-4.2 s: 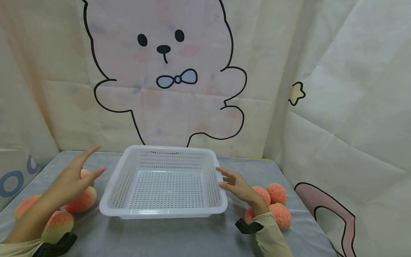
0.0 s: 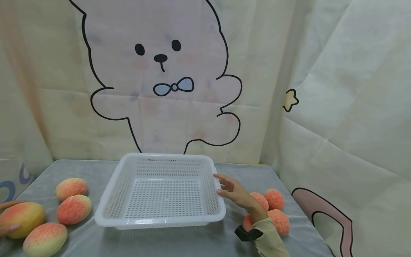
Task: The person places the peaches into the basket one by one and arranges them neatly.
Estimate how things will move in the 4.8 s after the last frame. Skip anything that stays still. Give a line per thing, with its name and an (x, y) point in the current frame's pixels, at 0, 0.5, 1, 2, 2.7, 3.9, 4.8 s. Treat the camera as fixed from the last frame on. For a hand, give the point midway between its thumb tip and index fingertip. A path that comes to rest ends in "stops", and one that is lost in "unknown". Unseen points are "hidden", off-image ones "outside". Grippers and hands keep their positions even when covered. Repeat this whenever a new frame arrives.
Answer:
yellow peach with red blush: hidden hidden (39, 202) (61, 191) (78, 184) (96, 174) (113, 167)

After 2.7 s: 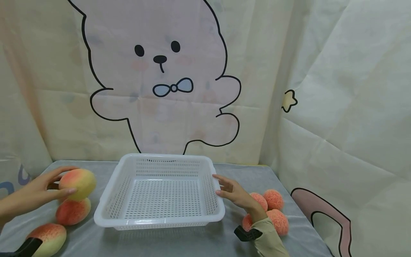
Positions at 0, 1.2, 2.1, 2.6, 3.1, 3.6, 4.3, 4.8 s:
yellow peach with red blush: (78, 184) (96, 174) (112, 167) (122, 164) (131, 162) (139, 164) (146, 171) (145, 178)
left hand: (78, 178) (98, 169) (113, 164) (123, 161) (134, 160) (143, 161) (150, 169) (149, 176)

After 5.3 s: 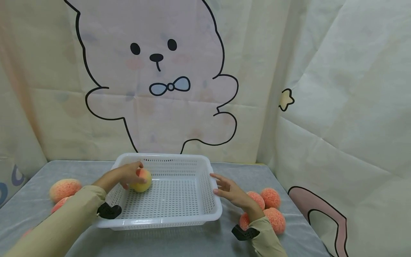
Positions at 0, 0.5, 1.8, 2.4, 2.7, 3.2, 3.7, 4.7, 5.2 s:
left hand: (145, 177) (146, 169) (122, 158) (97, 160) (84, 162) (67, 168) (53, 178) unknown

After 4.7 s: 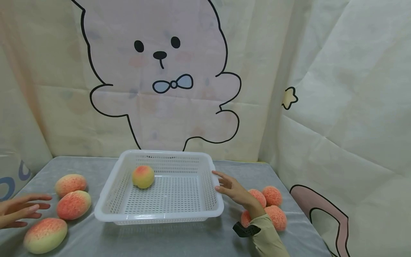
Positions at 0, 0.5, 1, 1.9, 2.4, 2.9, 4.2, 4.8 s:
pale green and pink speckled peach: (46, 236) (46, 236) (46, 235) (43, 225) (42, 220) (53, 207) (85, 179) (101, 172)

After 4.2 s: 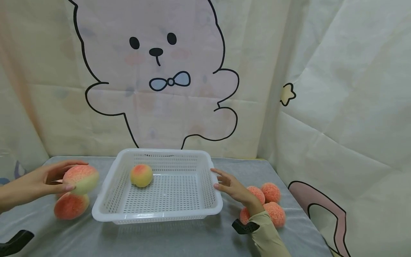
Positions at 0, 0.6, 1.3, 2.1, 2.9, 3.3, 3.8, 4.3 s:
pale green and pink speckled peach: (81, 179) (97, 172) (116, 168) (137, 165) (152, 170) (158, 169) (163, 168) (164, 169)
left hand: (83, 174) (99, 167) (117, 166) (140, 164) (157, 169) (163, 168) (169, 167) (169, 168)

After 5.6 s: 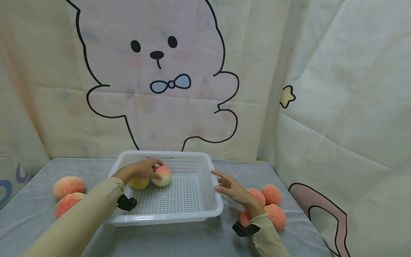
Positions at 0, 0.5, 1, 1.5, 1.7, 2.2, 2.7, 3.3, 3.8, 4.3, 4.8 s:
left hand: (164, 174) (163, 169) (160, 165) (157, 161) (153, 159) (143, 158) (131, 156) (116, 155) (101, 158) (83, 163) (69, 167)

